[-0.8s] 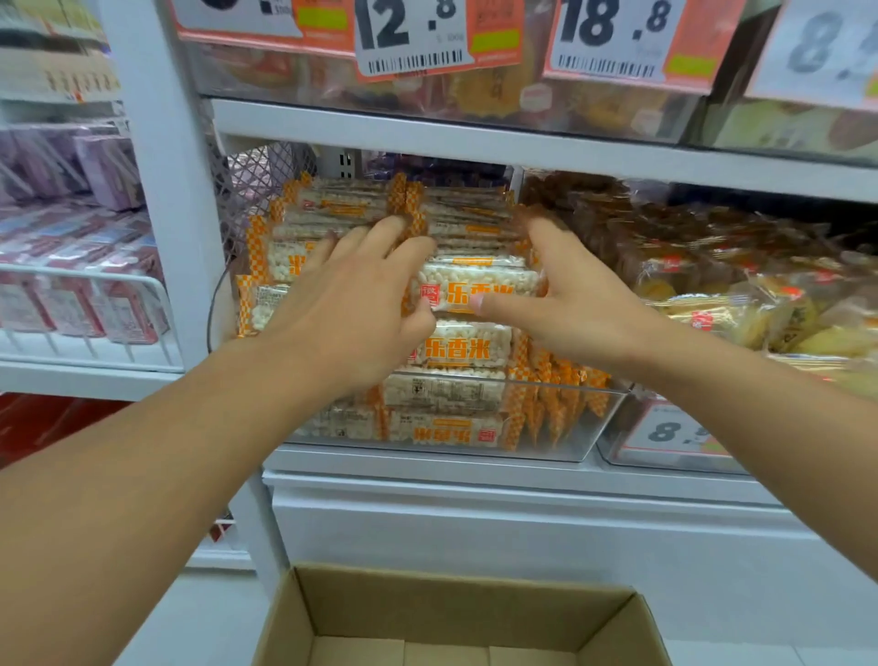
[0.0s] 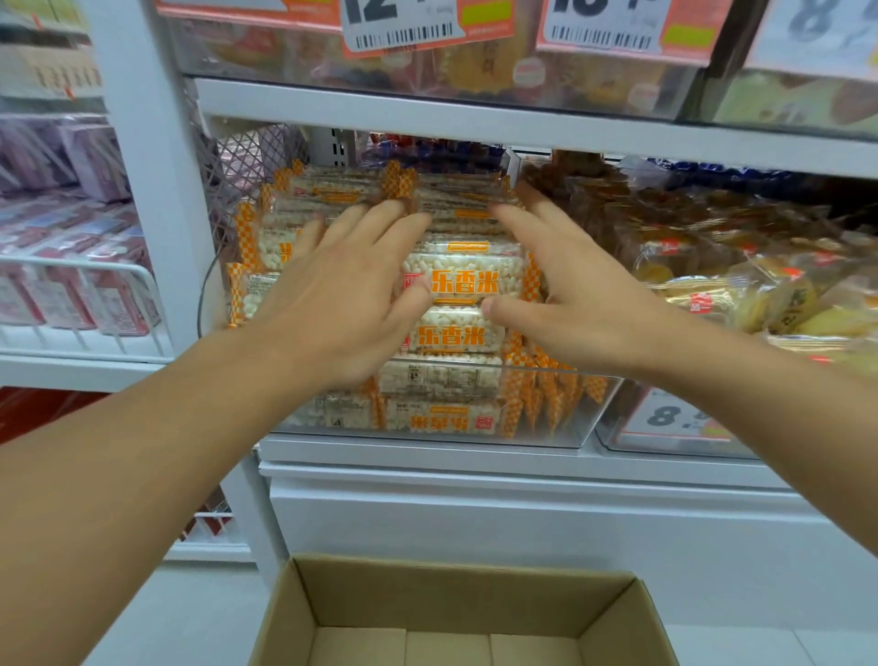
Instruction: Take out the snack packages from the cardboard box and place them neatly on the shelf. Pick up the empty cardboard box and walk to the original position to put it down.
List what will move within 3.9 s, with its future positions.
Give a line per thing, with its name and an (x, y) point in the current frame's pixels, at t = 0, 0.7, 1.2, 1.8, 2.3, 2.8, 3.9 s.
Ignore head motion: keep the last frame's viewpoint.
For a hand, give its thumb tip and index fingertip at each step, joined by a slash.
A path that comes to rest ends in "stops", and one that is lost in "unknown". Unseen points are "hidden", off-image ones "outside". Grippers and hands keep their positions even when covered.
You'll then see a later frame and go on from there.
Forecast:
open brown cardboard box: (460, 629) (460, 629) (460, 629) (460, 629) outside outside hidden
left hand: (431, 271)/(423, 211) (439, 304)/(424, 206) (451, 316)/(438, 216) (386, 637)/(323, 640) outside outside unknown
right hand: (480, 297)/(494, 196) (472, 327)/(476, 222) (515, 331)/(567, 263) outside outside outside outside

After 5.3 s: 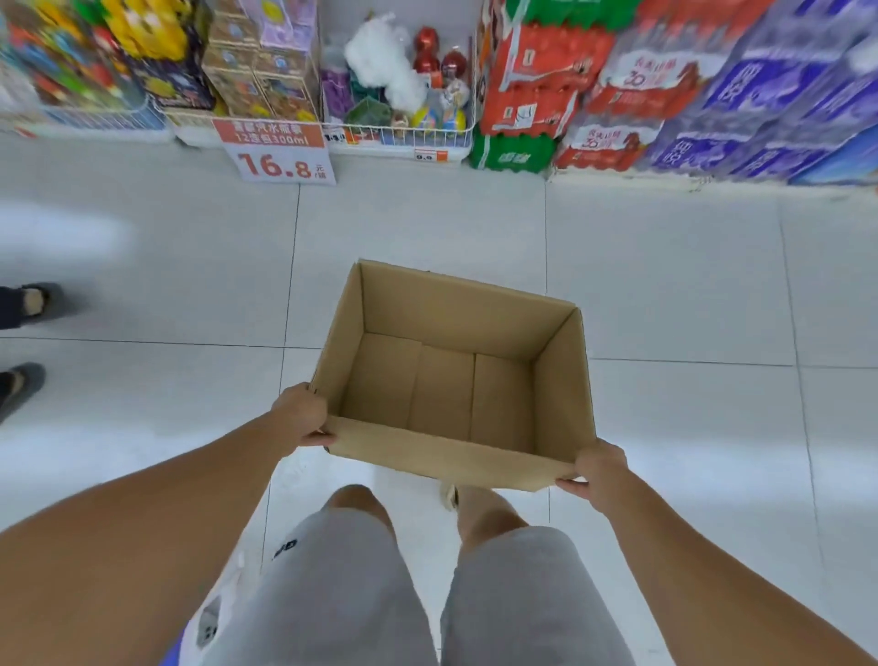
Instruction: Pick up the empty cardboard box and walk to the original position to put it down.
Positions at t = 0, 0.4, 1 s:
open brown cardboard box: hidden (426, 263) (423, 201)

